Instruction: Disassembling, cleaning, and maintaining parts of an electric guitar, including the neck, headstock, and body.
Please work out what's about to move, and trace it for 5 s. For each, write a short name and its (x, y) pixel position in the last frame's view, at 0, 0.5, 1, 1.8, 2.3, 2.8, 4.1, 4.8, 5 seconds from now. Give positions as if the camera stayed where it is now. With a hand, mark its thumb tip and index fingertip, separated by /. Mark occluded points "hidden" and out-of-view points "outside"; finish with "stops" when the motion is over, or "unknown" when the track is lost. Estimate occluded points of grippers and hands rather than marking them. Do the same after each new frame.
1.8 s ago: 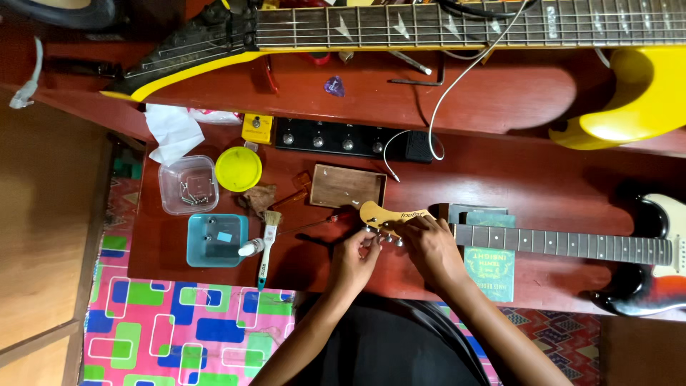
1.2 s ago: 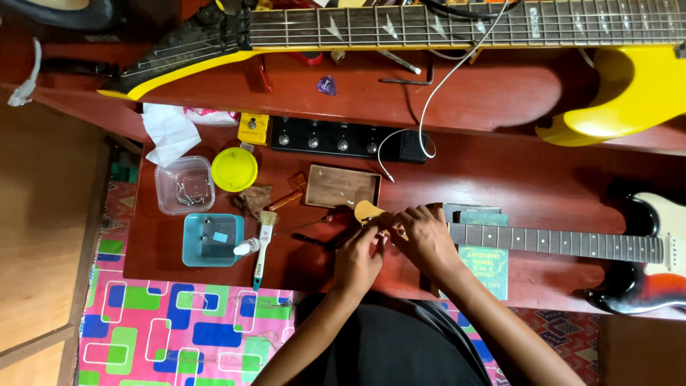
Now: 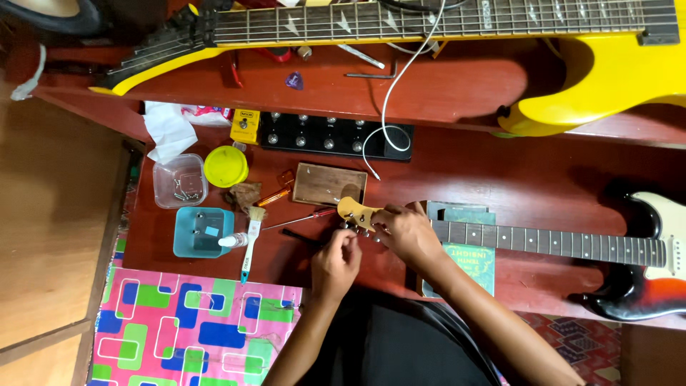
sunburst electric guitar: (577, 246) (577, 246) (577, 246) (577, 246) (577, 246) (576, 254) (595, 260) stops
left hand: (354, 242)/(355, 235) (336, 220)/(331, 203) (334, 220)/(329, 198) (345, 210)/(347, 198) (346, 209)/(343, 203) (343, 221)/(337, 213) (340, 242)/(343, 232) (331, 245)/(333, 237) (328, 250)/(330, 239)
right hand: (374, 229)/(375, 224) (370, 229)/(376, 226) (372, 229)/(378, 225) (395, 235)/(404, 231) (520, 274)/(543, 239) (530, 266)/(544, 238) (401, 246)/(406, 242) (394, 246)/(402, 242) (397, 242)/(408, 242)

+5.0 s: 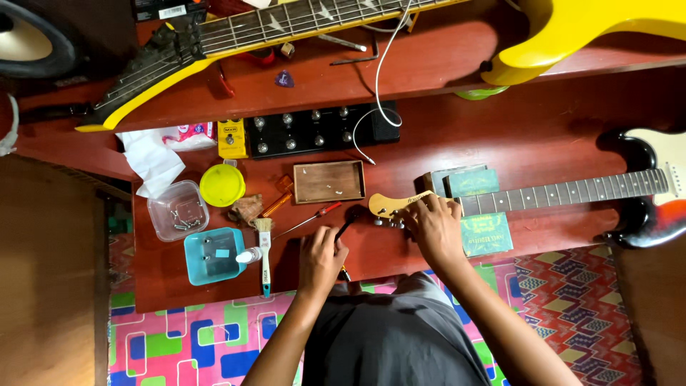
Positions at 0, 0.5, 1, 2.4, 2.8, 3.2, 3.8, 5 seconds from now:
black Y-shaped socket wrench: (332, 240) (338, 242) (353, 217) (387, 231) (394, 232) (413, 205) (407, 217) (407, 209)
left hand: (339, 243)/(338, 232) (339, 240)/(343, 238) (350, 213)/(353, 205) (390, 227)/(387, 226) (398, 225)/(391, 226) (422, 200)/(408, 204) (404, 213)/(395, 234) (413, 218)/(397, 216)
right hand: (403, 218)/(413, 216) (406, 217)/(414, 213) (406, 220)/(411, 215) (400, 249)/(394, 226) (405, 247)/(399, 226) (419, 222)/(411, 212) (467, 196)/(449, 160) (408, 195)/(450, 154)

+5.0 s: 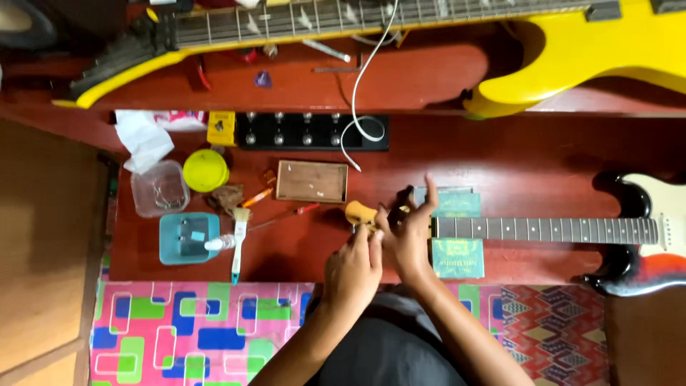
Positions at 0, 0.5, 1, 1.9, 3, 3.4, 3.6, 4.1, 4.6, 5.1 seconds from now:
black Y-shaped socket wrench: (379, 225) (375, 212) (394, 216) (392, 219) (306, 295) (316, 302) (321, 281) (314, 240) (310, 230) (304, 228)
blue plastic container: (189, 238) (189, 238) (189, 238) (189, 238) (189, 238) (189, 238) (189, 238) (189, 229) (196, 233) (174, 233)
left hand: (382, 235)/(370, 230) (383, 171)/(369, 192) (425, 186)/(419, 163) (413, 174)/(399, 186) (290, 234)/(306, 238) (278, 249)/(280, 239) (156, 256)/(156, 255) (165, 227)/(168, 229) (169, 229)/(171, 233) (150, 236)/(145, 234)
right hand: (383, 211)/(431, 177) (408, 241)/(407, 230) (378, 215)/(390, 201) (405, 256)/(404, 246) (346, 265)/(363, 255) (327, 320)/(319, 310) (334, 309)/(328, 292) (308, 255)/(315, 254) (306, 242)/(317, 244) (297, 236)/(313, 246)

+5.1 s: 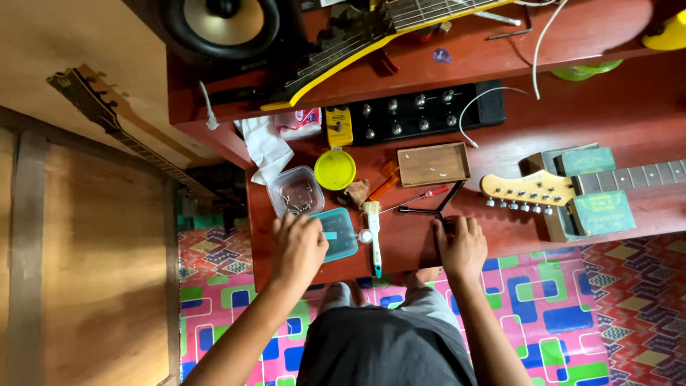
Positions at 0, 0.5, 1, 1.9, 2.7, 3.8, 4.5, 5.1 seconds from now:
black Y-shaped socket wrench: (438, 212) (438, 212) (438, 212) (438, 212) (438, 211) (444, 216) (455, 211) (476, 195)
small metal tuner nut: hidden (454, 253) (515, 204) (503, 197) hidden hidden hidden hidden
left hand: (319, 237)/(318, 235) (454, 255)/(452, 251) (516, 203)/(514, 203) (501, 212)/(497, 208) (455, 212)/(441, 203) (456, 216)/(449, 209) (463, 218)/(459, 210) (481, 197)/(479, 188)
right hand: (436, 222)/(455, 229) (474, 262)/(474, 239) (542, 206)/(537, 197) (516, 195)/(515, 191) (516, 196)/(518, 192) (515, 198)/(520, 194) (514, 195)/(524, 191) (519, 201)/(526, 194)

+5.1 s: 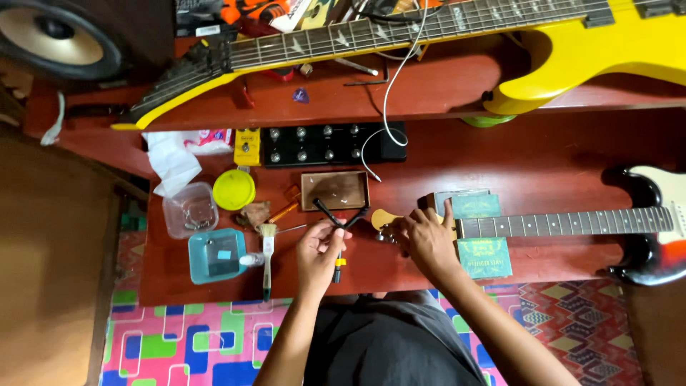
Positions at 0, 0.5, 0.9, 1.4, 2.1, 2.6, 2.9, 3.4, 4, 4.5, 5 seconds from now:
black Y-shaped socket wrench: (342, 227) (360, 223) (356, 221) (355, 216) (354, 216) (365, 211) (374, 207) (379, 203) (395, 207) (395, 210) (399, 220)
left hand: (342, 230)/(344, 221) (356, 227)/(361, 220) (353, 225)/(360, 219) (354, 220)/(362, 215) (353, 218)/(360, 214) (364, 213)/(371, 209) (372, 210)/(379, 205) (383, 208)/(389, 203) (391, 208)/(400, 202) (383, 189)/(406, 204) (396, 192)/(410, 216)
right hand: (400, 235)/(406, 229) (394, 233)/(402, 225) (395, 233)/(401, 228) (396, 227)/(399, 228) (392, 232)/(396, 227) (394, 233)/(397, 226) (393, 231)/(401, 224) (390, 234)/(398, 229) (374, 233)/(382, 227) (389, 219)/(395, 219) (390, 227)/(398, 228)

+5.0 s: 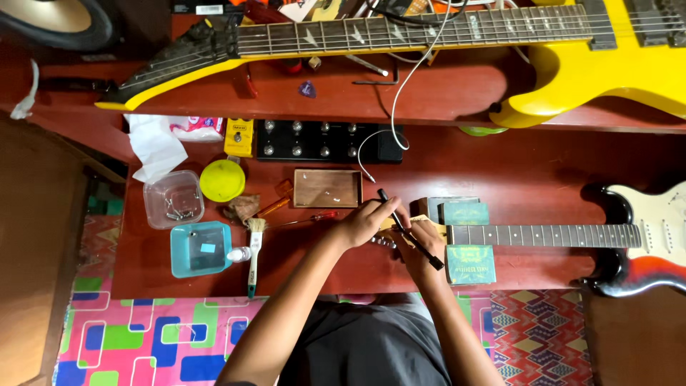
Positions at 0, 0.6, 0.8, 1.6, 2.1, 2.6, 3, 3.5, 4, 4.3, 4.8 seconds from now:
black Y-shaped socket wrench: (402, 227) (405, 230) (406, 231) (409, 231) (402, 224) (412, 226) (401, 232) (400, 222) (425, 236) (369, 252) (317, 293)
left hand: (405, 200)/(414, 224) (404, 253)/(398, 229) (414, 244)/(404, 230) (447, 183)/(447, 188) (400, 231)/(390, 233) (437, 175)/(436, 183) (443, 190)/(431, 178) (397, 210)/(388, 231) (460, 164)/(455, 183) (347, 173)/(368, 190) (305, 220)/(321, 236)
right hand: (390, 233)/(398, 234) (394, 243)/(400, 235) (449, 211)/(447, 180) (404, 249)/(411, 235) (393, 210)/(447, 164) (399, 275)/(416, 273) (389, 228)/(387, 215) (412, 188)/(427, 206) (405, 300)/(404, 291) (401, 245)/(399, 228) (347, 285)/(349, 262)

